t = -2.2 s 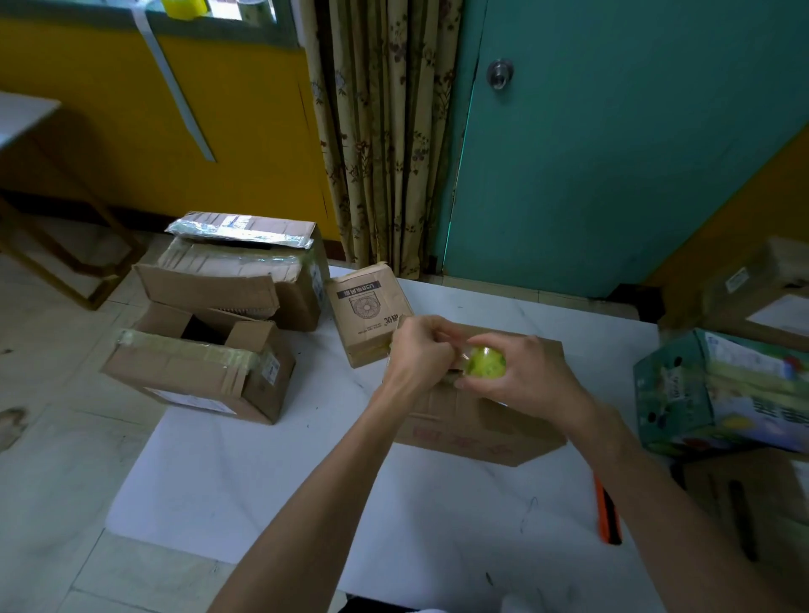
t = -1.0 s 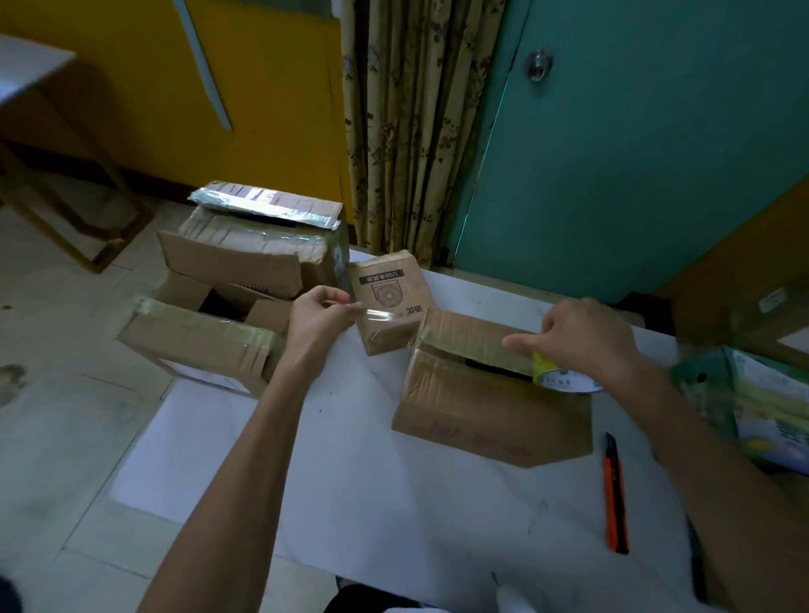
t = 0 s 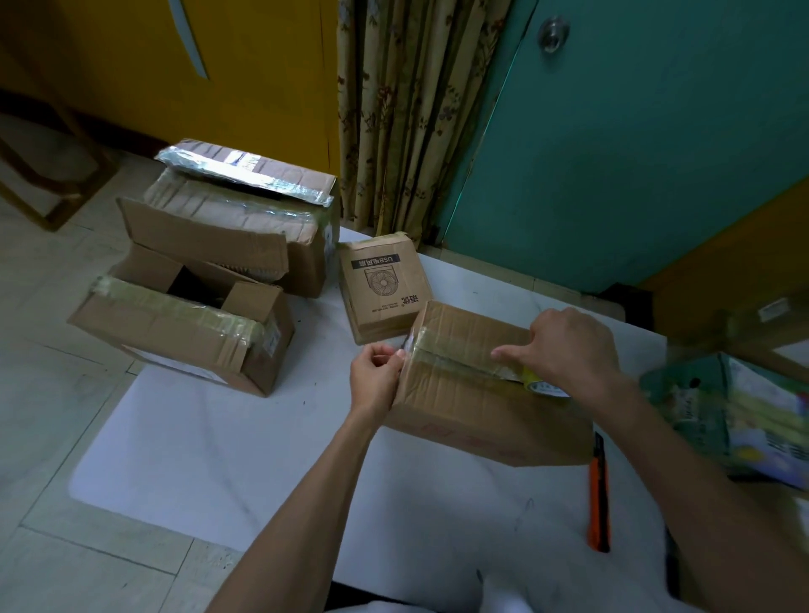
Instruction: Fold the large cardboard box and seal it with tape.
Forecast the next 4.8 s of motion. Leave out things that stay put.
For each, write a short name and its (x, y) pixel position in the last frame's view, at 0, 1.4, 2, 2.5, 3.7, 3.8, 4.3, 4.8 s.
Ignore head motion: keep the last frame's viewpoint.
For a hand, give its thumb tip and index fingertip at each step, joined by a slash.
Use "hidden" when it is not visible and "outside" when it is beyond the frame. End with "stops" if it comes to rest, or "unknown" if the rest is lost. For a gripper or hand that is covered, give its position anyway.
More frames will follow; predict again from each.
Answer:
large brown cardboard box with shipping labels: (487, 386) (498, 401) (465, 392) (468, 391) (460, 380) (456, 379) (452, 380) (445, 376)
yellow roll of clear packing tape: (547, 382) (573, 404) (527, 382) (601, 418) hidden hidden (566, 430) (566, 431)
left hand: (403, 354)/(399, 355) (469, 321)/(449, 286) (473, 324)/(467, 295) (469, 324)/(461, 291) (582, 397)/(572, 356) (576, 393)/(573, 358) (574, 378)/(541, 348) (565, 374)/(534, 354)
right hand: (490, 347)/(547, 353) (530, 340)/(581, 373) (514, 318)/(543, 367) (575, 345)/(609, 384) (563, 392)/(567, 411) (563, 391)/(566, 412) (576, 392)/(589, 443) (579, 381)/(577, 424)

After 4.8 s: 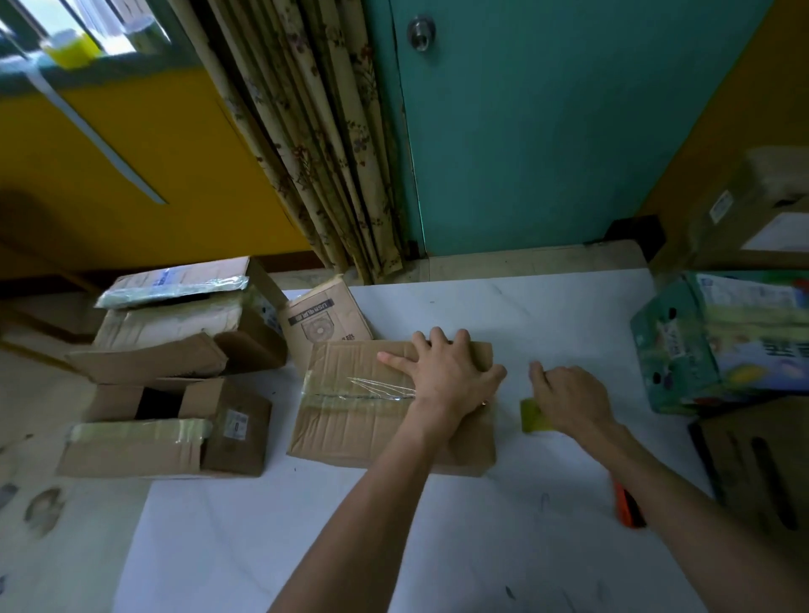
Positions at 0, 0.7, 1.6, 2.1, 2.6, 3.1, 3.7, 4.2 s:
large brown cardboard box with shipping labels: (392, 406) (424, 404) (415, 410) (423, 412) (432, 398) (431, 394) (363, 405) (459, 419)
yellow roll of clear packing tape: (540, 416) (548, 381) (423, 383) (457, 385) (519, 355) (522, 386) (438, 400) (384, 433)
left hand: (500, 364)/(470, 353) (432, 325)/(429, 319) (328, 355)/(341, 332) (376, 331)/(372, 320) (388, 334)/(378, 331) (397, 334)/(376, 328) (286, 342)/(301, 343) (331, 374)/(352, 386)
right hand: (534, 360)/(551, 404) (523, 310)/(570, 363) (389, 333)/(450, 364) (419, 340)/(480, 365) (469, 308)/(535, 332) (492, 324)/(522, 368) (415, 351)/(463, 390) (350, 400)/(394, 423)

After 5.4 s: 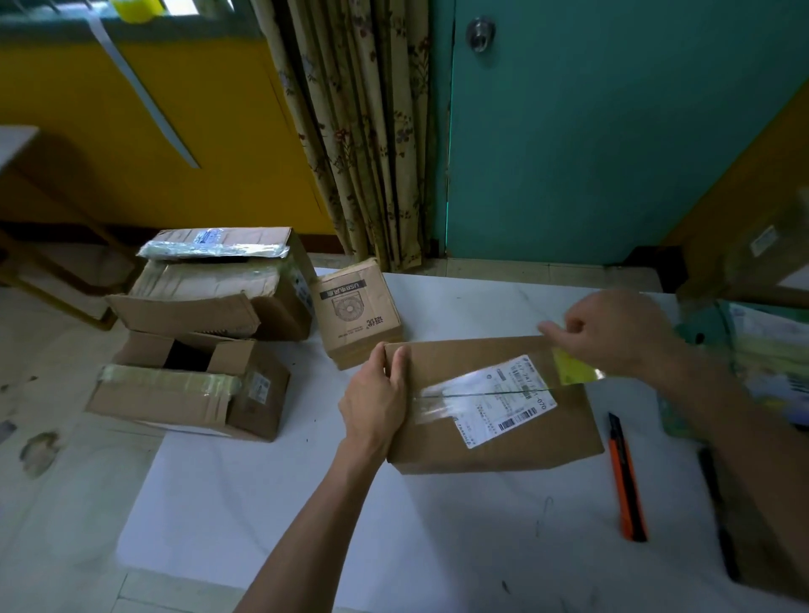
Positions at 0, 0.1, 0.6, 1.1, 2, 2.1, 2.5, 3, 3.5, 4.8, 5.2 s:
large brown cardboard box with shipping labels: (490, 404) (493, 404) (498, 400) (458, 403) (428, 403) (428, 403) (427, 404) (428, 402) (429, 402) (404, 400) (412, 399)
yellow roll of clear packing tape: (579, 365) (598, 369) (617, 408) (572, 427) (548, 428) (538, 430) (549, 437) (550, 442) (538, 435) (516, 466) (528, 481)
orange utility knife: (626, 479) (626, 479) (626, 479) (626, 479) (626, 479) (626, 479) (626, 479) (626, 479) (626, 479) (597, 456) (606, 486)
left hand: (404, 345)/(403, 352) (406, 345)/(406, 350) (402, 347)/(407, 353) (382, 341)/(373, 330) (499, 373)/(475, 329) (498, 374)/(474, 330) (497, 374)/(475, 331) (498, 374)/(475, 331) (498, 375)/(475, 331) (472, 384)/(459, 347) (544, 510)/(537, 548)
right hand: (538, 322)/(588, 348) (565, 319)/(618, 351) (578, 343)/(610, 389) (544, 361)/(559, 392) (540, 379)/(573, 426) (531, 377)/(555, 423) (533, 380)/(557, 421) (549, 387)/(565, 430) (536, 387)/(547, 427) (533, 467)/(537, 453) (535, 481)/(540, 476)

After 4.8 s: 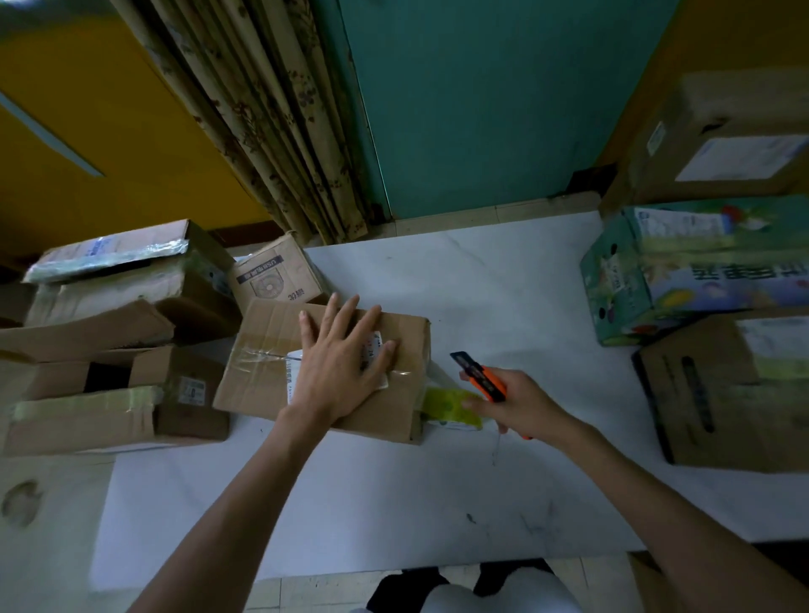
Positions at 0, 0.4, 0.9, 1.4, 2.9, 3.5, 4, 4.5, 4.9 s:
large brown cardboard box with shipping labels: (326, 370) (324, 368) (324, 368) (324, 368) (324, 368) (324, 368) (324, 368) (335, 359) (344, 357)
yellow roll of clear packing tape: (453, 408) (466, 419) (464, 424) (461, 428) (469, 460) (484, 448) (505, 416) (481, 427) (481, 427)
orange utility knife: (484, 383) (500, 409) (485, 401) (493, 388) (541, 388) stops
left hand: (388, 340)/(376, 306) (472, 444)/(478, 478) (455, 411)/(466, 416) (453, 412)/(460, 419) (458, 454)/(449, 432) (467, 463)/(470, 449) (452, 454)/(464, 449) (310, 328)/(244, 304) (268, 318)/(256, 331)
right hand: (467, 405)/(473, 392) (471, 418)/(476, 412) (486, 393)/(480, 397) (470, 392)/(474, 384) (481, 469)/(462, 428) (487, 464)/(455, 439) (499, 446)/(483, 425) (367, 332)/(405, 335) (410, 322)/(419, 334)

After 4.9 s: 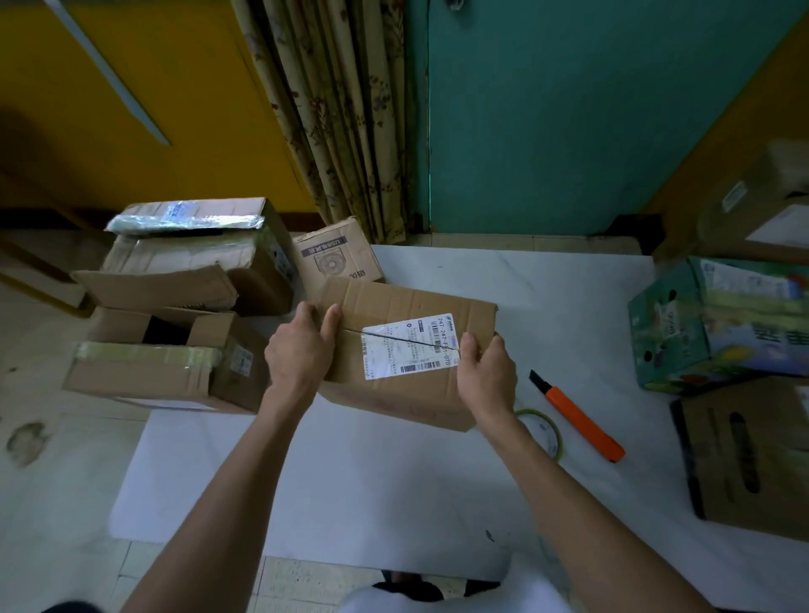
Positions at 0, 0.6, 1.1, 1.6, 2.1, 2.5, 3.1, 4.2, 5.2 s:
large brown cardboard box with shipping labels: (404, 353) (404, 352) (403, 357) (408, 359) (402, 358) (425, 343) (400, 350) (414, 347) (413, 348)
left hand: (337, 303)/(320, 314) (389, 321)/(311, 300) (391, 330)/(312, 293) (324, 307)/(327, 321) (331, 309)/(321, 325) (324, 354)/(346, 372) (386, 318)/(326, 291) (351, 294)/(340, 304) (384, 324)/(364, 318)
right hand: (471, 331)/(476, 344) (469, 322)/(481, 337) (425, 353)/(487, 339) (486, 337)/(475, 370) (496, 344)/(466, 367) (425, 341)/(434, 303) (410, 323)/(483, 281) (484, 291)/(486, 316) (467, 323)/(464, 337)

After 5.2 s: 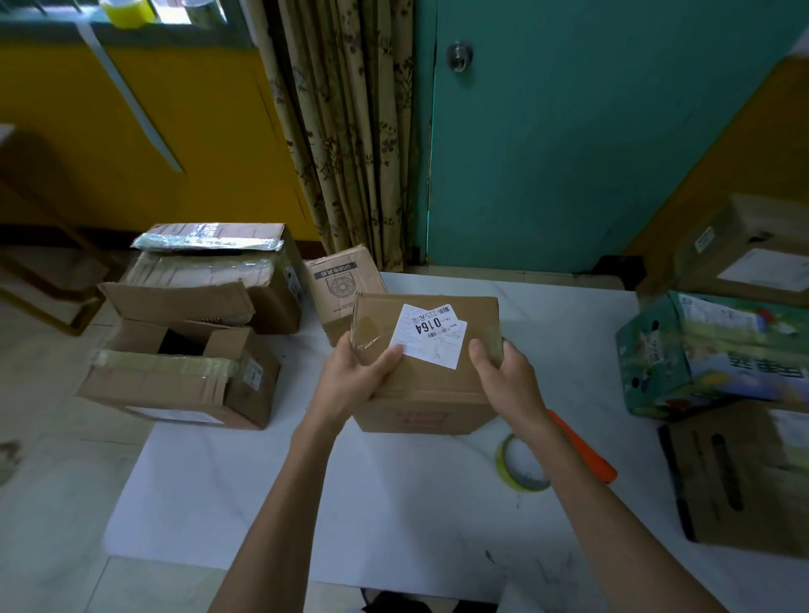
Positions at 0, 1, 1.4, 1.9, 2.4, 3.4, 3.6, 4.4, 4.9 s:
large brown cardboard box with shipping labels: (425, 361) (418, 377) stops
left hand: (400, 338)/(377, 335) (324, 357)/(355, 366) (398, 348)/(343, 334) (372, 337)/(345, 337) (430, 349)/(359, 314) (386, 347)/(352, 316) (428, 347)/(357, 317) (427, 359)/(351, 320) (339, 359)/(333, 340)
right hand: (474, 340)/(471, 353) (378, 383)/(386, 352) (425, 359)/(485, 322) (472, 340)/(500, 337) (463, 342)/(501, 333) (506, 349)/(497, 365) (469, 340)/(485, 346) (437, 356)/(498, 337) (486, 344)/(498, 339)

